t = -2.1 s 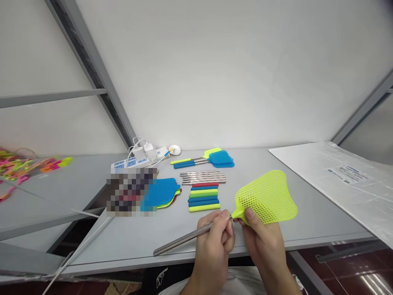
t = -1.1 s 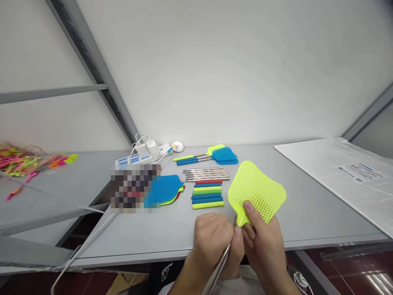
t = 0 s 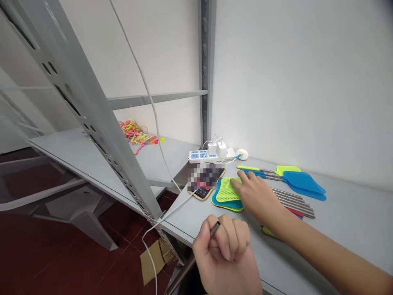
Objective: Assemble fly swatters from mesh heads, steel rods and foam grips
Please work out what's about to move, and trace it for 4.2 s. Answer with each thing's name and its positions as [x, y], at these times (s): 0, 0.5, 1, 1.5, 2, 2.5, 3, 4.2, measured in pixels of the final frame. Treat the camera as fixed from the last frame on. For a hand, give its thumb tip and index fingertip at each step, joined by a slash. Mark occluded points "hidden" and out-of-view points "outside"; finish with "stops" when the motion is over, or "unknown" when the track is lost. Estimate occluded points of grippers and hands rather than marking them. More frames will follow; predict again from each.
steel rod: [214, 229] [209, 249] [211, 250] [229, 240] [299, 252] [334, 255] [327, 247] hidden
left hand: [206, 220]/[221, 255] [224, 217]/[235, 255] [231, 218]/[238, 256] [253, 220]/[258, 258] outside [290, 222]/[294, 253] [303, 226]/[302, 251] [293, 217]/[299, 219]
right hand: [243, 189]/[234, 185] [250, 193]/[233, 182] [237, 197]/[228, 181] [223, 208]/[225, 174] [272, 227]/[265, 226] [372, 272]/[374, 274] [352, 262]/[346, 265] [280, 170]/[278, 180]

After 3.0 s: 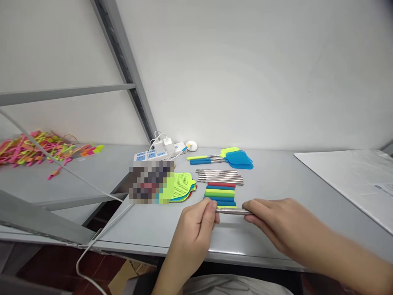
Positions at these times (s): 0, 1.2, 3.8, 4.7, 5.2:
blue mesh swatter head: [238, 157] hidden hidden [292, 235] [273, 233]
blue foam grip: [200, 161] [201, 160] hidden [256, 168] [242, 170]
left hand: [214, 203]/[217, 222] [219, 196]/[224, 195] [232, 191]/[232, 173] [220, 160]/[209, 155] [219, 160]/[208, 156]
right hand: [247, 216]/[248, 219] [218, 157]/[218, 165] unknown

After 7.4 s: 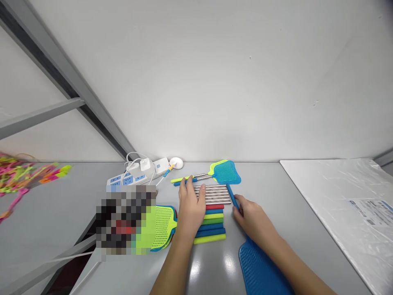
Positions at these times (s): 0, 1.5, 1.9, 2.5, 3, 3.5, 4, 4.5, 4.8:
blue mesh swatter head: [262, 270] [255, 273] [252, 277] outside outside outside outside outside outside
steel rod: hidden hidden hidden [247, 261] [233, 272] [232, 273] [265, 292] [234, 280] [237, 262]
blue foam grip: [233, 197] [232, 198] [232, 198] [240, 218] [227, 226] [225, 228] [243, 216] [267, 237] [274, 247]
lime green foam grip: [209, 238] [209, 238] [209, 238] [209, 238] [209, 239] [207, 242] [206, 248] stops
blue foam grip: [210, 233] [210, 233] [210, 233] [210, 233] [208, 234] [207, 236] [206, 241] stops
left hand: [202, 185]/[193, 177] [215, 198]/[209, 183] [214, 237]/[215, 216] [197, 255]/[204, 249] [199, 247]/[197, 237] [197, 248]/[196, 233] [256, 285]/[261, 257] outside outside
right hand: [236, 207]/[232, 198] [235, 208]/[233, 199] [233, 208]/[231, 201] [241, 230]/[240, 214] [229, 240]/[226, 224] [227, 243]/[225, 224] [253, 248]/[245, 223] [276, 234]/[280, 208] outside/[214, 293]

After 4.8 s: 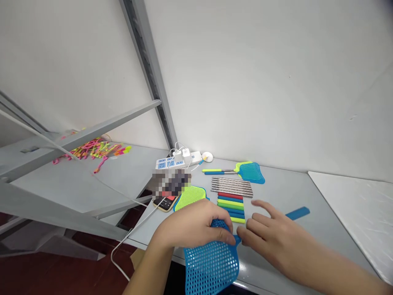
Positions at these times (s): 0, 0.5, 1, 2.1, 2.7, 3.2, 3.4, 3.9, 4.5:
blue mesh swatter head: [211, 261] [188, 225] [186, 195] [188, 205] [188, 204] [185, 207] [185, 205] [185, 210] [185, 210]
steel rod: [262, 223] [264, 215] [265, 208] [255, 225] [238, 226] [236, 222] [235, 223] [230, 233] [235, 205]
blue foam grip: [295, 215] [286, 221] hidden [304, 225] [278, 227] [276, 227] [275, 226] [275, 231] [254, 212]
lime green foam grip: [233, 220] [233, 220] [233, 220] [233, 220] [228, 226] [227, 218] stops
left hand: [235, 245]/[232, 243] [225, 246]/[228, 238] [199, 204]/[205, 202] [219, 210]/[215, 194] [209, 232]/[215, 226] [186, 230]/[189, 220] [191, 233]/[195, 221] [226, 238]/[229, 236] [231, 200]/[225, 205]
right hand: [251, 240]/[243, 238] [243, 236]/[233, 243] [279, 214]/[267, 208] [262, 233]/[253, 224] [236, 228]/[235, 224] [235, 222]/[234, 217] [234, 224]/[233, 220] [235, 231]/[230, 235] [251, 210]/[260, 228]

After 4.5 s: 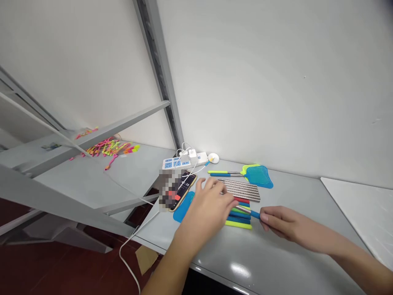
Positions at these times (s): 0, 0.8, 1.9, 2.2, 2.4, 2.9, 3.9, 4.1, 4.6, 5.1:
steel rod: [242, 208] hidden [255, 263] [214, 185] [228, 179] [237, 178] [244, 180] [244, 180] [237, 179] [237, 179]
blue foam grip: [263, 217] [270, 245] [271, 267] [306, 205] [261, 236] [247, 241] [231, 228] [231, 227] [243, 237] [241, 244]
left hand: [238, 203]/[231, 208] [252, 241]/[247, 250] [249, 263]/[233, 280] [206, 185]/[200, 201] [226, 183]/[224, 187] [232, 176]/[233, 178] [235, 179]/[238, 179] [234, 179]/[235, 178] [246, 251]/[248, 247] [234, 238]/[234, 235]
right hand: [260, 215]/[268, 234] [273, 251]/[284, 259] [279, 266]/[285, 278] [302, 213]/[310, 214] [262, 238]/[261, 239] [248, 242]/[247, 239] [229, 227]/[227, 228] [231, 233]/[230, 224] [258, 245]/[251, 243] [248, 248]/[242, 247]

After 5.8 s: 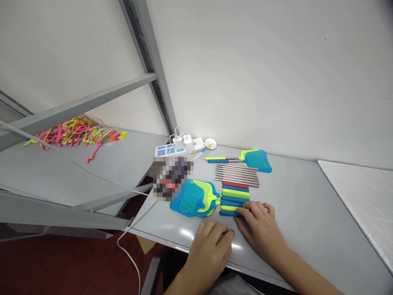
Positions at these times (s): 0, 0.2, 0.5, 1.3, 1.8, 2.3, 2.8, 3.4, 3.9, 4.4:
blue foam grip: [232, 214] [234, 215] [243, 214] [246, 208] [248, 210] [242, 208] stops
blue fly swatter: [243, 161] [243, 161] [243, 161] [243, 161] [243, 161] [243, 161] [243, 161] [237, 159] [254, 151] [297, 202]
left hand: [227, 239]/[234, 235] [233, 237]/[237, 237] [232, 222]/[239, 222] [236, 213]/[240, 209] [237, 214]/[241, 211] [237, 214]/[242, 211] [240, 216]/[244, 214] [243, 219]/[244, 216] [214, 212]/[220, 204] [223, 176]/[213, 163]
right hand: [241, 216]/[237, 214] [243, 217]/[241, 211] [255, 208]/[251, 197] [249, 225]/[250, 204] [245, 227]/[249, 205] [245, 230]/[249, 205] [245, 164]/[242, 163] [234, 157]/[234, 158] [251, 151]/[248, 154] [297, 200]/[289, 199]

